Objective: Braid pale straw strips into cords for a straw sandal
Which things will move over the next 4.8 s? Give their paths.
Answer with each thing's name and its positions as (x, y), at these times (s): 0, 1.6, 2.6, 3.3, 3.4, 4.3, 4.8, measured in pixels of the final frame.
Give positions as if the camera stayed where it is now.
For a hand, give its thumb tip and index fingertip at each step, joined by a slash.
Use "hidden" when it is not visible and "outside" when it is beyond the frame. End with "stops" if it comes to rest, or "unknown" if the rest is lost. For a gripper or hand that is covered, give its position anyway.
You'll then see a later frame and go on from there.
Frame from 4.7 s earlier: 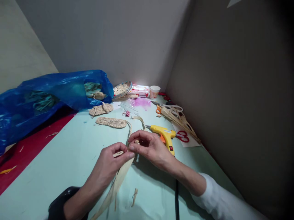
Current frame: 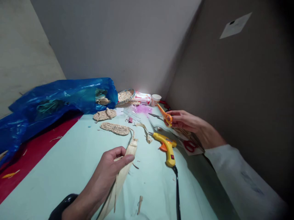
white-handled scissors: hidden hidden hidden (129, 172) (130, 173) (156, 161) (148, 171)
orange-handled scissors: (165, 116) (162, 126) stops
braided straw cord with woven sole: (133, 135) (135, 134) (133, 134) (110, 138) (110, 137) (113, 135) (113, 136)
wide pale straw strip: (121, 176) (126, 167) (120, 175) (82, 184) (83, 183) stops
left hand: (136, 153)/(128, 161) (137, 153)/(128, 162) (136, 155)/(127, 163) (106, 152)/(98, 155) (106, 152)/(98, 156) (109, 151)/(101, 156) (108, 152)/(101, 157)

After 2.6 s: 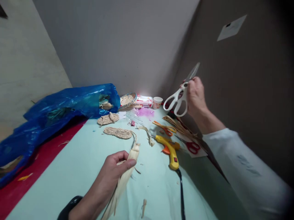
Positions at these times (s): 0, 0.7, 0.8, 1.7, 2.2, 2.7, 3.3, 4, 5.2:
white-handled scissors: hidden (132, 177) (133, 178) (156, 165) (149, 175) (146, 176) (150, 176) (163, 121) (163, 123)
braided straw cord with woven sole: (135, 139) (112, 143) (112, 142) (115, 141) (116, 141) (124, 144) (128, 146) (130, 144) (129, 139)
wide pale straw strip: (123, 180) (82, 195) (83, 192) (85, 187) (86, 187) (99, 192) (102, 189) (108, 184) (116, 178)
left hand: (138, 159)/(130, 167) (108, 157)/(102, 160) (109, 157)/(102, 161) (112, 156)/(105, 160) (111, 157)/(105, 161) (123, 168)/(118, 168) (125, 167)/(118, 170) (125, 162)/(116, 168) (128, 155)/(124, 163)

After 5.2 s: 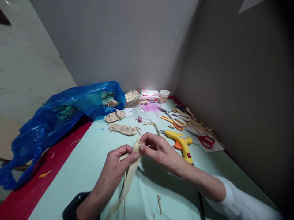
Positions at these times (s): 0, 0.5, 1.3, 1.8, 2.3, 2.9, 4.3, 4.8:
braided straw cord with woven sole: (139, 135) (137, 140) (136, 139) (129, 137) (135, 139) (140, 140) stops
wide pale straw strip: (130, 175) (150, 182) (139, 184) hidden hidden (198, 137) stops
left hand: (139, 151)/(136, 159) (138, 149)/(136, 158) (135, 146)/(135, 152) (128, 143)/(127, 150) (134, 146)/(133, 154) (143, 153)/(142, 158) (142, 151)/(139, 149) (145, 151)/(140, 149)
right hand: (139, 147)/(140, 149) (140, 154)/(141, 155) (142, 152)/(143, 155) unknown

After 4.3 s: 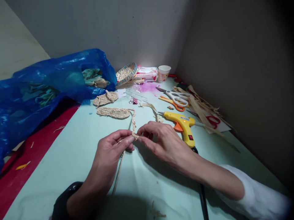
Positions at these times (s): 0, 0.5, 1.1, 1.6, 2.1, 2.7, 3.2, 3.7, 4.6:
left hand: (135, 136)/(133, 134) (139, 135)/(134, 134) (138, 135)/(135, 135) (137, 137)/(137, 140) (136, 141)/(133, 142) (140, 142)/(131, 139) (143, 141)/(136, 141) (138, 139)/(137, 139) (137, 148)/(143, 139)
right hand: (140, 138)/(138, 138) (143, 138)/(142, 140) (143, 137)/(143, 143) (143, 141)/(144, 146) (146, 143)/(150, 151) (144, 143)/(145, 147) (145, 140)/(145, 147) (145, 137)/(144, 143) (141, 134)/(141, 139)

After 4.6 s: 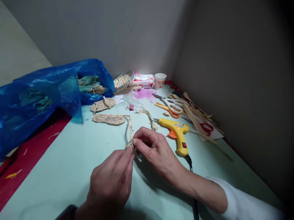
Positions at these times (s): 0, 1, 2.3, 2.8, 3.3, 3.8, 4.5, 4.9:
braided straw cord with woven sole: (131, 131) (128, 134) (122, 134) (119, 133) (124, 134) (127, 134) stops
left hand: (130, 157)/(136, 147) (134, 146)/(132, 152) (130, 143)/(127, 148) (127, 141)/(125, 147) (129, 143)/(127, 148) (125, 143)/(126, 147) (132, 159)/(139, 160) (131, 141)/(131, 140)
right hand: (135, 142)/(134, 147) (133, 147)/(133, 153) (130, 158)/(129, 167) (122, 166)/(122, 164) (124, 152)/(128, 155) (129, 148)/(131, 153) (132, 139)/(133, 144) (130, 140)/(133, 150)

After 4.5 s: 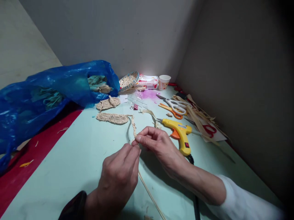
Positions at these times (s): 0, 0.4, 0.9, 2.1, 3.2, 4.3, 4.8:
left hand: (136, 155)/(143, 156) (136, 138)/(136, 137) (132, 139)/(134, 138) (128, 150)/(121, 154) (140, 145)/(128, 140) (137, 144)/(134, 148) (130, 147)/(135, 148)
right hand: (137, 136)/(138, 141) (136, 136)/(139, 146) (137, 138)/(140, 147) (139, 136)/(138, 142) (138, 137)/(137, 142) (135, 143)/(135, 147) (138, 139)/(139, 142)

